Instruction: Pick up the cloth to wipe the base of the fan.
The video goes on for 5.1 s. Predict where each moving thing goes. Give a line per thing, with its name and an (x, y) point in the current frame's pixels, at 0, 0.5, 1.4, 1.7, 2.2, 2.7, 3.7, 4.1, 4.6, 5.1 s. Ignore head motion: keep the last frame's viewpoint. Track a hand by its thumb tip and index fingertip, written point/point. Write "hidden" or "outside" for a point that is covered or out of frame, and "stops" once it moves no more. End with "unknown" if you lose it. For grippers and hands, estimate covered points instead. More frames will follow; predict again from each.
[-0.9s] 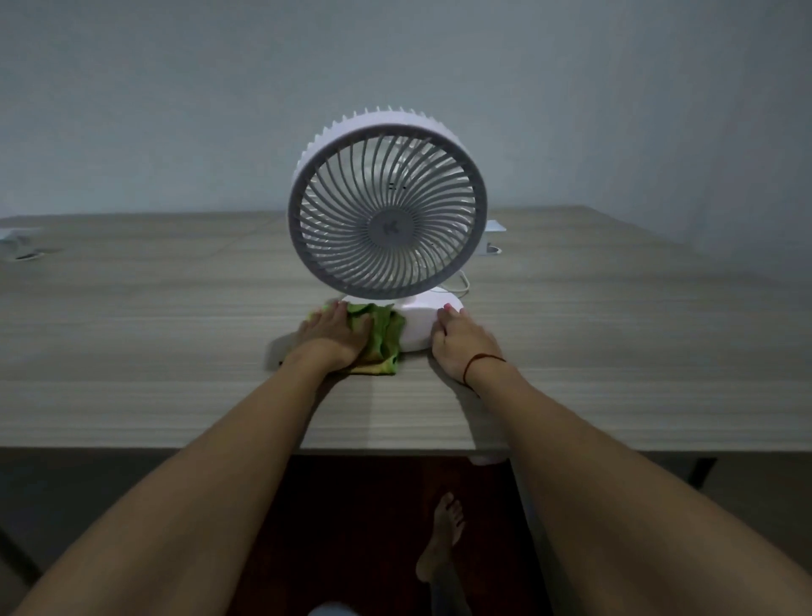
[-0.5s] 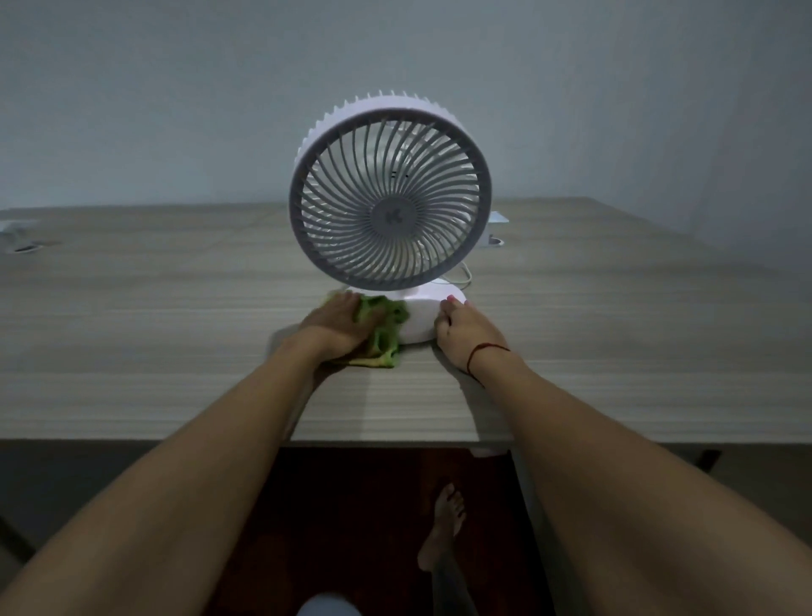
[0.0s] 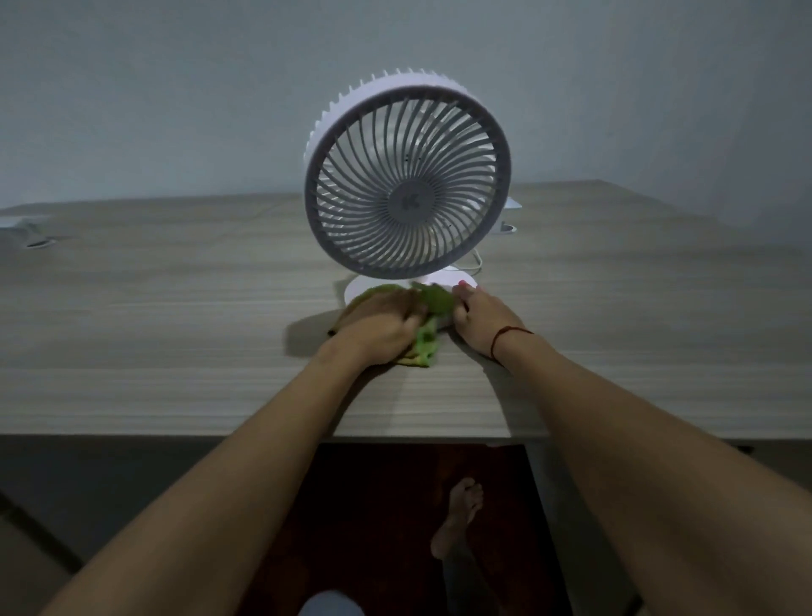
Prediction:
green cleaning cloth: (407, 323) (408, 321) (377, 312) (437, 312) (422, 316) (485, 300) (447, 334) (395, 330) (243, 363) (218, 347)
left hand: (423, 304)/(416, 304) (424, 298)/(422, 299) (382, 283)/(380, 278) (466, 292)/(456, 299) (367, 291)/(361, 288) (369, 297)/(365, 288) (433, 305)/(381, 310) (376, 299)/(365, 306) (216, 340)/(210, 326) (198, 334)/(194, 322)
right hand: (458, 304)/(454, 295) (458, 302)/(456, 294) (462, 296)/(461, 294) (484, 265)/(473, 293) (452, 288)/(456, 280) (422, 294)/(435, 288) (450, 297)/(485, 322) (419, 295)/(426, 311) (269, 312)/(266, 305) (222, 341)/(239, 329)

